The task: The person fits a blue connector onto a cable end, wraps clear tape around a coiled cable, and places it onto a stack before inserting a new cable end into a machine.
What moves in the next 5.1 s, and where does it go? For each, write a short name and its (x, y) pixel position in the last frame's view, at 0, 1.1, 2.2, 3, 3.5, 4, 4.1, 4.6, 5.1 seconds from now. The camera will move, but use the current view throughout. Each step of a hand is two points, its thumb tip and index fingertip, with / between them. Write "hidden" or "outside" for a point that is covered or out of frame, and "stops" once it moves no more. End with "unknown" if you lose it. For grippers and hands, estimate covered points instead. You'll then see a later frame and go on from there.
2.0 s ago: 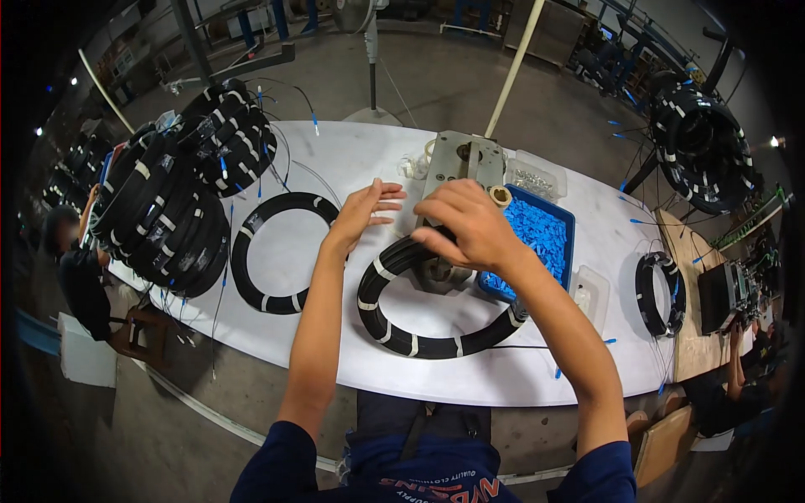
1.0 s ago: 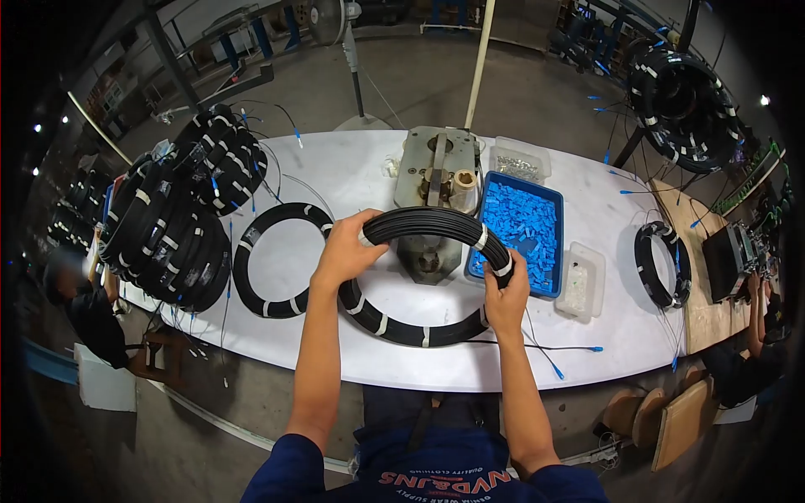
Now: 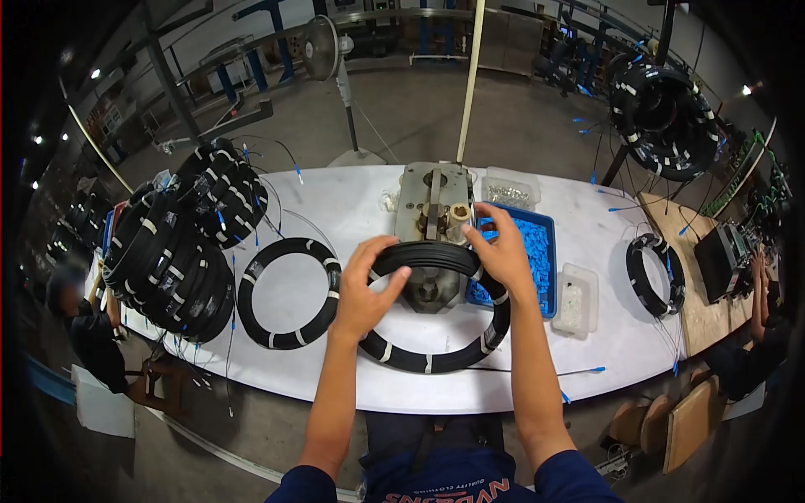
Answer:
black cable coil with white ties: (431, 308) (424, 306) (429, 314) (437, 332) (439, 333) (437, 331) (436, 332) (432, 338) (429, 344)
roll of clear tape: (460, 216) (443, 312) (431, 293) (449, 311) (437, 319) (433, 324) (431, 324) (433, 302) (435, 280)
left hand: (407, 274)/(395, 242) (432, 301)/(433, 295) (429, 299)/(403, 252) (448, 319)/(421, 271) (434, 329)/(435, 269) (437, 319)/(431, 272) (435, 309)/(430, 274) (428, 305)/(420, 290) (424, 320)/(421, 291)
right hand: (467, 228)/(475, 209) (436, 316)/(450, 293) (436, 278)/(434, 272) (432, 298)/(434, 290) (439, 306)/(437, 302) (446, 315)/(438, 313) (450, 317)/(442, 313) (416, 324)/(421, 297) (423, 299)/(431, 265)

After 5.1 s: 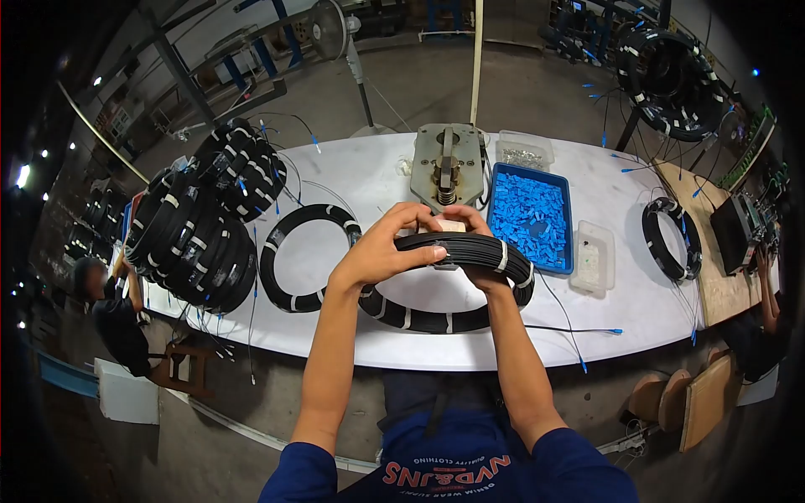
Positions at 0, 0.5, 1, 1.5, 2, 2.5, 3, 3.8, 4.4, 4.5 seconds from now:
black cable coil with white ties: (445, 283) (444, 279) (443, 284) (446, 277) (449, 274) (444, 273) (443, 271) (451, 266) stops
roll of clear tape: (450, 228) (439, 225) (431, 228) (439, 217) (434, 221) (449, 262) (472, 267) (446, 277) (456, 279) (456, 276)
left hand: (440, 258)/(436, 231) (440, 250)/(443, 217) (439, 261)/(431, 200) (452, 248)/(414, 179) (453, 244)/(443, 208) (440, 240)/(439, 216) (446, 239)/(449, 219) (458, 247)/(458, 215) (465, 244)/(452, 209) (464, 244)/(450, 209)
right hand: (439, 243)/(446, 211) (435, 280)/(440, 260) (440, 230)/(439, 231) (437, 195)/(453, 213) (441, 193)/(431, 199) (458, 232)/(433, 232) (484, 236)/(457, 238) (455, 268)/(439, 265) (447, 290)/(447, 272) (445, 292)/(446, 276)

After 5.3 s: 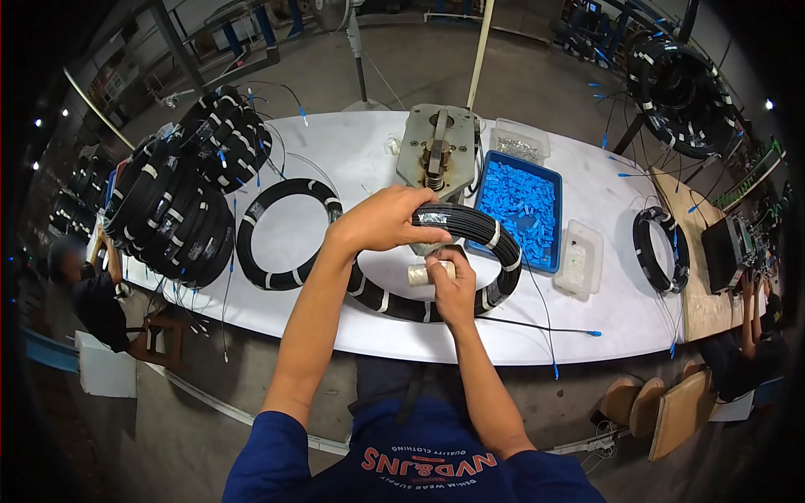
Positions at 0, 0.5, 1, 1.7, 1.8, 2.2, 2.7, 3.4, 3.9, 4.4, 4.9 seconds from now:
black cable coil with white ties: (434, 263) (437, 263) (445, 289) (452, 277) (451, 276) (448, 272) (444, 272) (436, 266) stops
roll of clear tape: (430, 273) (438, 258) (457, 229) (447, 257) (446, 260) (441, 273) (454, 268) stops
left hand: (446, 239)/(429, 212) (445, 239)/(432, 211) (451, 290)/(467, 261) (472, 251)/(471, 234) (471, 250)/(469, 232) (462, 243)/(462, 227) (444, 243)/(447, 226) (389, 244)/(386, 226) (385, 247)/(382, 227) (383, 257)/(380, 236) (421, 265)/(410, 198)
right hand: (428, 261)/(428, 261) (438, 240)/(438, 239) (465, 203)/(464, 216) (444, 252)/(445, 239) (438, 256)/(445, 238) (427, 276)/(447, 243) (463, 296)/(468, 284) (486, 245)/(491, 218) (488, 255)/(491, 235) (488, 266)/(492, 241) (492, 262)/(494, 234)

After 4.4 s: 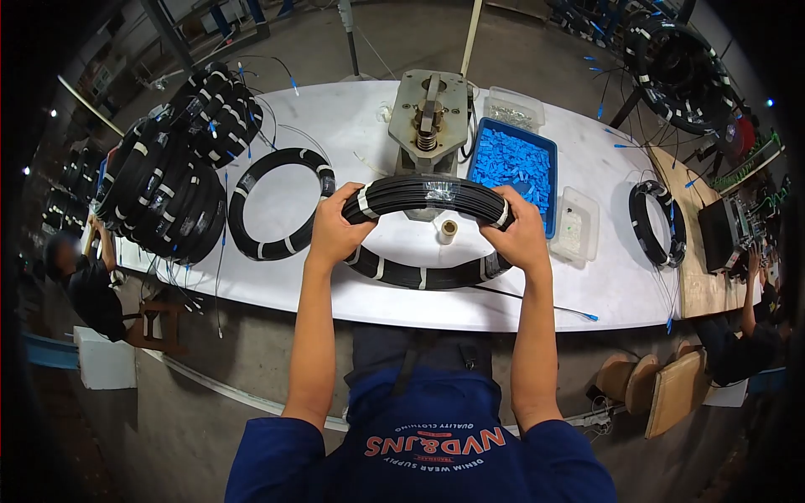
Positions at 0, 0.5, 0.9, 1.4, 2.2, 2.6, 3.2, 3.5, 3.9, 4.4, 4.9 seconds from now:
black cable coil with white ties: (428, 231) (431, 227) (425, 225) (428, 230) (393, 237) (388, 242) (440, 236) (430, 226) (416, 228) (408, 220) (429, 224)
left hand: (375, 216)/(372, 195) (414, 220)/(402, 152) (430, 191)/(433, 175) (393, 214)/(388, 189) (325, 227)/(323, 212) (321, 247)/(322, 234) (349, 269)/(357, 190) (317, 206)/(368, 226) (308, 213)/(347, 239) (302, 222)/(338, 249) (272, 213)/(288, 211)
right hand: (483, 224)/(487, 199) (487, 220)/(488, 193) (474, 215)/(481, 188) (483, 225)/(485, 193) (444, 278)/(455, 246) (450, 261)/(467, 231) (500, 229)/(490, 199) (470, 206)/(463, 179) (438, 209)/(433, 175) (460, 230)/(486, 202) (494, 225)/(503, 200)

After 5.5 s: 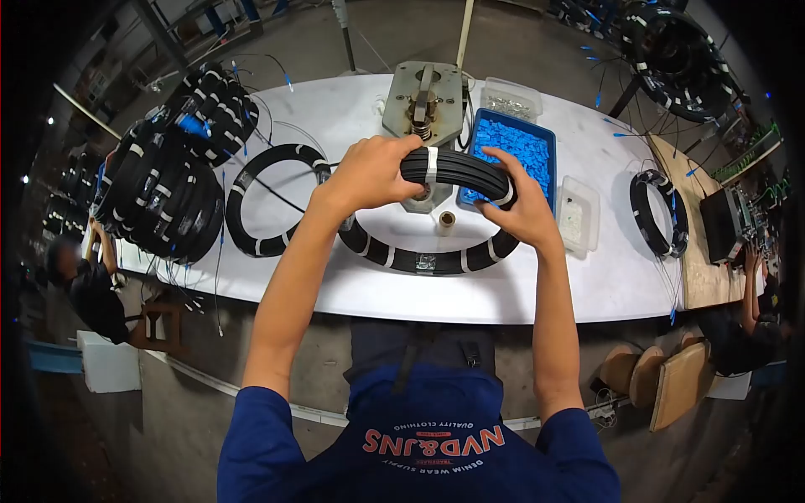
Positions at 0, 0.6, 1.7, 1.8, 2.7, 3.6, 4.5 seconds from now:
black cable coil with white ties: (428, 211) (426, 220) (462, 210) (463, 205) (471, 205) (468, 208) (470, 215)
roll of clear tape: (447, 223) (447, 223) (451, 220) (449, 222) (470, 212) (476, 218) (462, 199)
left hand: (410, 184)/(417, 154) (401, 208)/(397, 164) (463, 184)/(465, 156) (482, 180)/(478, 153) (482, 170)/(485, 162) (475, 181)/(466, 180) (477, 162)/(473, 159)
right hand: (483, 202)/(484, 159) (490, 213)/(491, 185) (436, 229)/(454, 214) (445, 222)/(456, 211) (474, 228)/(482, 198) (479, 215)/(484, 205) (472, 199)/(463, 189)

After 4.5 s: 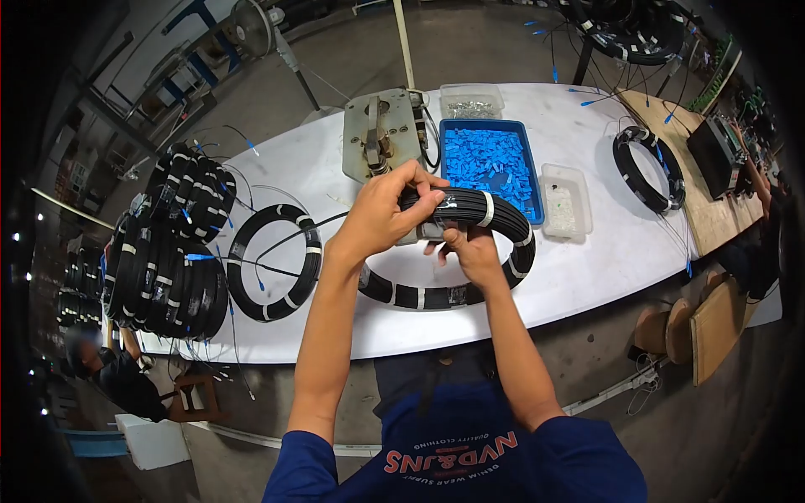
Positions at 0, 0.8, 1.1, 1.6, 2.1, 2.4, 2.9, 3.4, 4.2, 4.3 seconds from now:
black cable coil with white ties: (443, 249) (429, 253) (427, 250) (432, 257) (423, 254) (426, 254) (425, 252) (427, 250) (436, 247) (436, 249)
roll of clear tape: (434, 231) hidden hidden hidden (421, 188) (422, 186) (420, 162) (423, 213) (444, 258) (442, 263)
left hand: (435, 195)/(432, 191) (419, 202)/(425, 182) (416, 199)/(424, 188) (430, 218)/(435, 195) (439, 217)/(400, 132) (440, 215)/(403, 134) (436, 200)/(407, 141) (415, 198)/(418, 171) (437, 201)/(440, 192) (436, 202)/(439, 192)
right hand: (443, 229)/(434, 219) (430, 216)/(438, 189) (430, 227)/(431, 211) (455, 169)/(446, 165) (438, 170)/(427, 162) (435, 189)/(431, 171) (433, 145)/(434, 168) (451, 180)/(422, 187) (474, 244)/(479, 236) (466, 247)/(449, 239)

